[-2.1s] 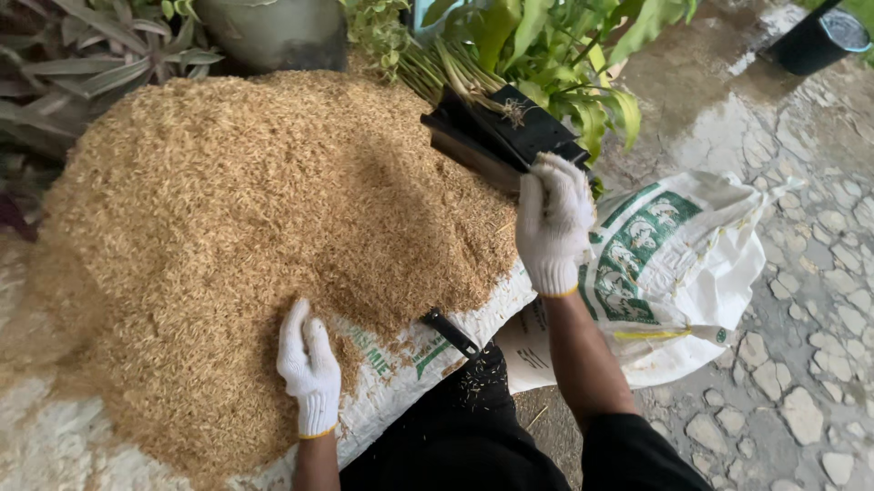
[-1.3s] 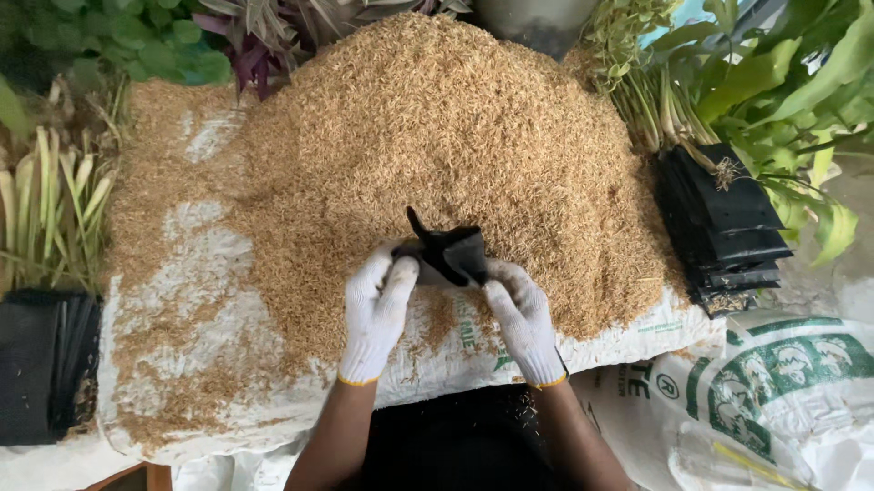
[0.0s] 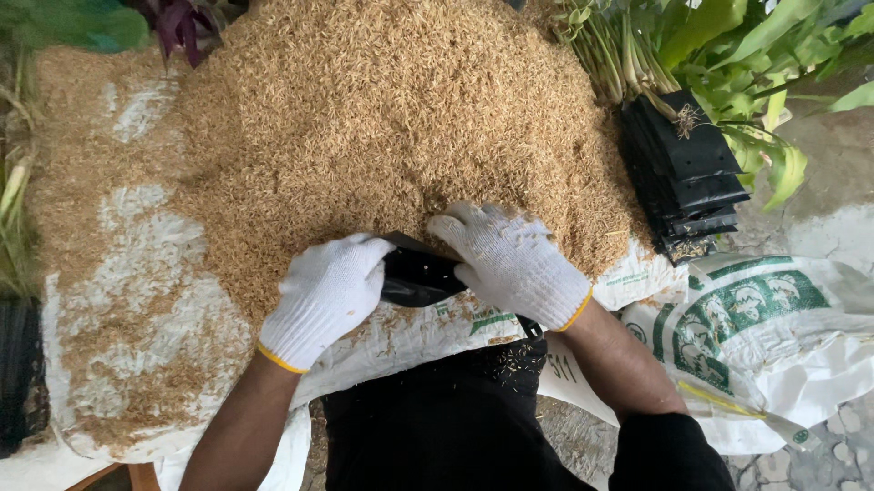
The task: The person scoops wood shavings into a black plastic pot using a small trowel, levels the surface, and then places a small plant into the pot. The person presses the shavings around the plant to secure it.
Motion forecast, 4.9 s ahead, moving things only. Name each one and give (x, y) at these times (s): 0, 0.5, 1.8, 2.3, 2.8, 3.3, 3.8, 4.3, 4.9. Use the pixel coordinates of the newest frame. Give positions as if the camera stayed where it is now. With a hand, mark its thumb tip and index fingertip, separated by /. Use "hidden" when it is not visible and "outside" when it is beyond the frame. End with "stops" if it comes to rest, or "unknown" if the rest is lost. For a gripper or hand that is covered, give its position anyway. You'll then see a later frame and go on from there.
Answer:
black plastic planting bag: (417, 274) (423, 246) (433, 258) (428, 254) (423, 250) (419, 250) stops
small black trowel: (529, 325) (529, 325) (529, 325) (520, 284) (535, 274) (548, 241) (507, 246) (523, 272) (538, 295)
left hand: (382, 267)/(388, 260) (410, 276)/(419, 248) (402, 279)/(412, 231) (401, 257)/(404, 227) (392, 261)/(400, 222) (398, 248)/(402, 213) (402, 251)/(403, 215) (393, 251)/(402, 216) (379, 260)/(383, 219)
right hand: (458, 269)/(436, 230) (427, 274)/(429, 269) (522, 277)/(525, 255) (505, 298)/(522, 289) (522, 290)/(538, 285) (536, 257)/(554, 243) (510, 266)/(535, 254) (454, 237)/(494, 221) (561, 325)/(567, 320)

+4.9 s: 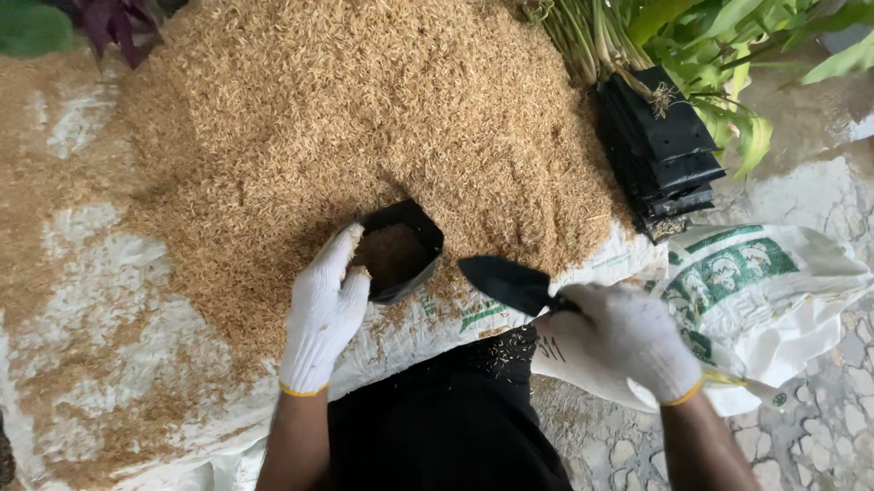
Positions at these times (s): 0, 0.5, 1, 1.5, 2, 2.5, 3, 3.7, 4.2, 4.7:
black plastic planting bag: (396, 252) (390, 259) (405, 261) (418, 257) (402, 258) (400, 259) (403, 256) (406, 261) (403, 260) (395, 256)
small black trowel: (526, 289) (482, 275) (506, 252) (541, 234) (482, 257) (453, 212) (498, 308) (485, 246) (516, 231) (485, 254)
left hand: (358, 269)/(359, 223) (355, 274)/(352, 227) (383, 268)/(379, 222) (401, 260)/(389, 208) (391, 270)/(383, 208) (379, 260)/(371, 207) (370, 265)/(367, 210) (379, 267)/(376, 211) (376, 264)/(372, 210) (372, 259)/(379, 199)
right hand: (551, 317)/(557, 310) (490, 293)/(502, 282) (496, 264)/(512, 257) (531, 250)/(553, 235) (480, 268)/(505, 262) (494, 223)/(506, 213) (519, 332)/(531, 319) (481, 259)/(494, 251) (506, 246)/(527, 230) (484, 270)/(497, 249)

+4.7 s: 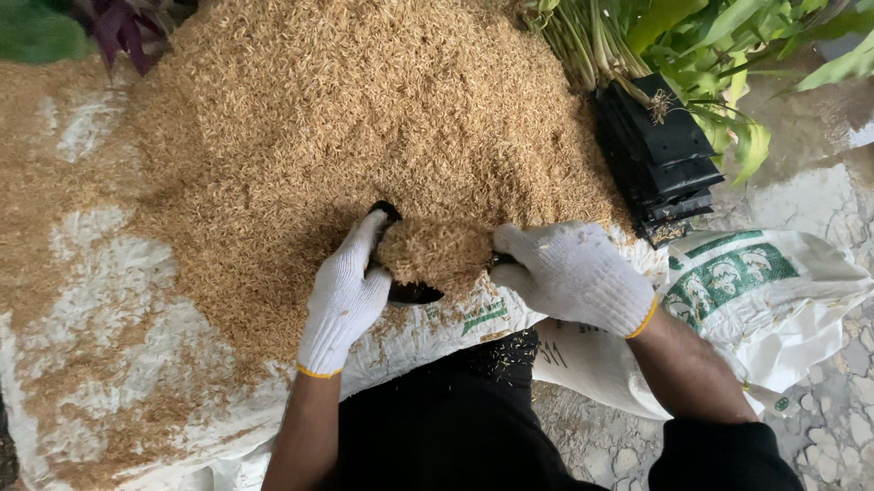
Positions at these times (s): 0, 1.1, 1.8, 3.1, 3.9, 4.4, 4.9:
small black trowel: (492, 256) (510, 299) (478, 242) (449, 263) (506, 300) (471, 239) (521, 219)
right hand: (491, 272)/(503, 252) (536, 326)/(547, 316) (474, 250)/(484, 240) (450, 271)/(474, 276) (529, 329)/(539, 320) (465, 249)/(482, 245) (511, 229)/(531, 220)

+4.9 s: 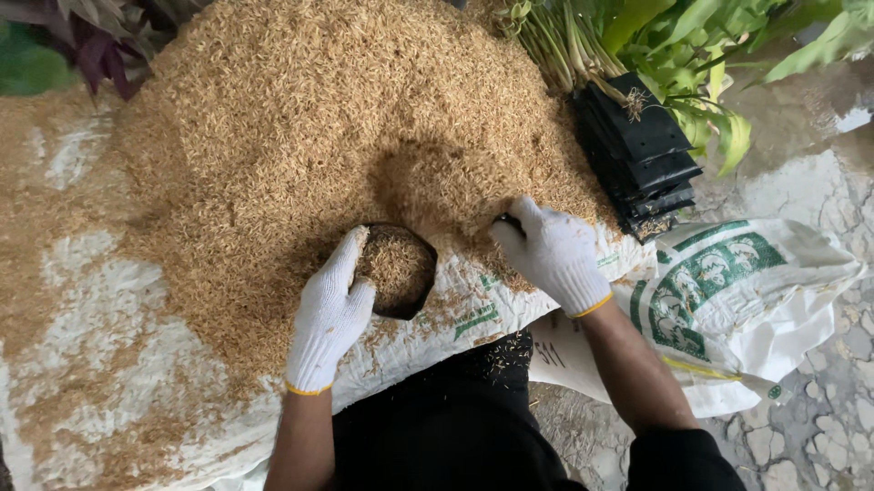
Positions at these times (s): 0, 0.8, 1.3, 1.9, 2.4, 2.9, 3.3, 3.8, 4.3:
black plastic planting bag: (396, 270) (390, 269) (377, 277) (375, 277) (384, 281) (380, 284) (381, 283) (387, 270) (384, 272)
small black trowel: (501, 220) (446, 262) hidden hidden hidden hidden hidden hidden (398, 235)
left hand: (367, 276)/(361, 223) (360, 282)/(365, 222) (356, 285)/(357, 225) (358, 286)/(361, 229) (366, 277)/(375, 236) (365, 275)/(372, 228) (368, 278)/(376, 229) (365, 282)/(366, 228) (358, 283)/(359, 228)
right hand: (492, 230)/(512, 221) (446, 268)/(475, 265) (401, 260)/(412, 252) (404, 241)/(434, 251) (393, 231)/(426, 245) (397, 238)/(435, 252) (393, 233)/(436, 248) (418, 232)/(465, 249) (437, 240)/(494, 260)

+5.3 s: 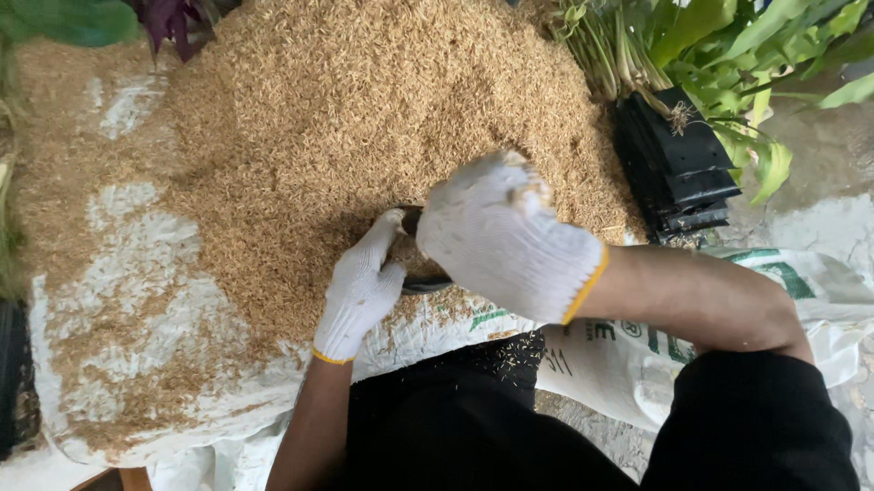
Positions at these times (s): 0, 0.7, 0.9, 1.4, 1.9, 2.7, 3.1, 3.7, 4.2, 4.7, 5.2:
black plastic planting bag: (414, 252) (412, 260) (417, 261) (420, 257) (430, 257) (430, 257) (423, 252) (424, 257) (429, 259) (427, 261) (435, 271)
small black trowel: (414, 224) (419, 244) (421, 244) (447, 197) (473, 149) (495, 195) (461, 194) (438, 194) (479, 209) (442, 205) (473, 234)
left hand: (402, 259)/(410, 208) (396, 251)/(394, 206) (404, 254)/(404, 204) (405, 264)/(409, 207) (441, 228)/(438, 170) (427, 208)/(415, 149) (417, 203)/(429, 192) (415, 189)/(419, 188) (422, 215)/(428, 193) (415, 204)/(422, 201) (426, 221)/(431, 202)
right hand: (442, 194)/(508, 225) (444, 204)/(519, 238) (433, 195)/(510, 231) (430, 186)/(514, 227) (514, 194)/(532, 157) (432, 201)/(430, 210) (416, 191)/(416, 190) (401, 198)/(403, 187) (438, 210)/(436, 193) (410, 214)/(409, 201) (435, 233)/(447, 233)

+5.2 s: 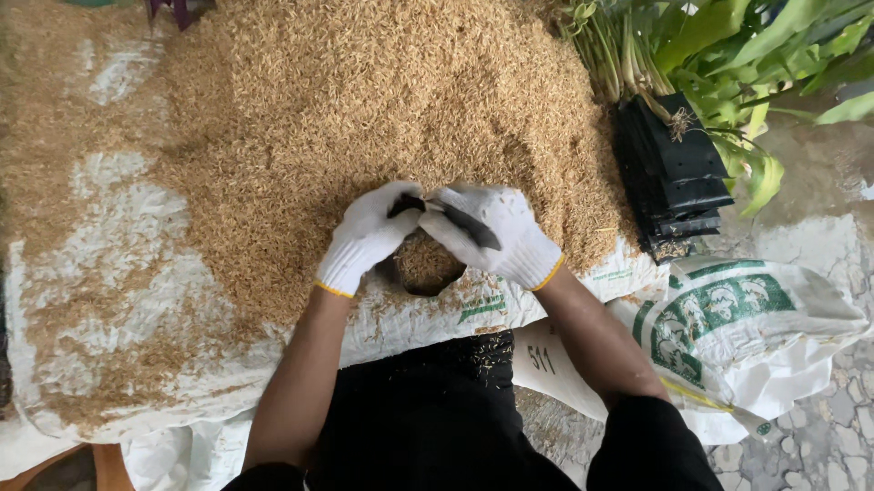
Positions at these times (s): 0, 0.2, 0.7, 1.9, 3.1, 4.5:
small black trowel: (464, 224) (448, 207) (468, 194) (480, 220) (456, 197) (525, 206)
left hand: (418, 210)/(425, 191) (412, 206)/(421, 200) (404, 202)/(406, 195) (430, 211)/(445, 196) (414, 196)/(424, 191) (409, 209)/(420, 202)
right hand: (427, 220)/(438, 221) (416, 214)/(420, 198) (428, 197)/(423, 191) (444, 218)/(443, 213) (418, 200)/(418, 193) (461, 195)/(461, 189)

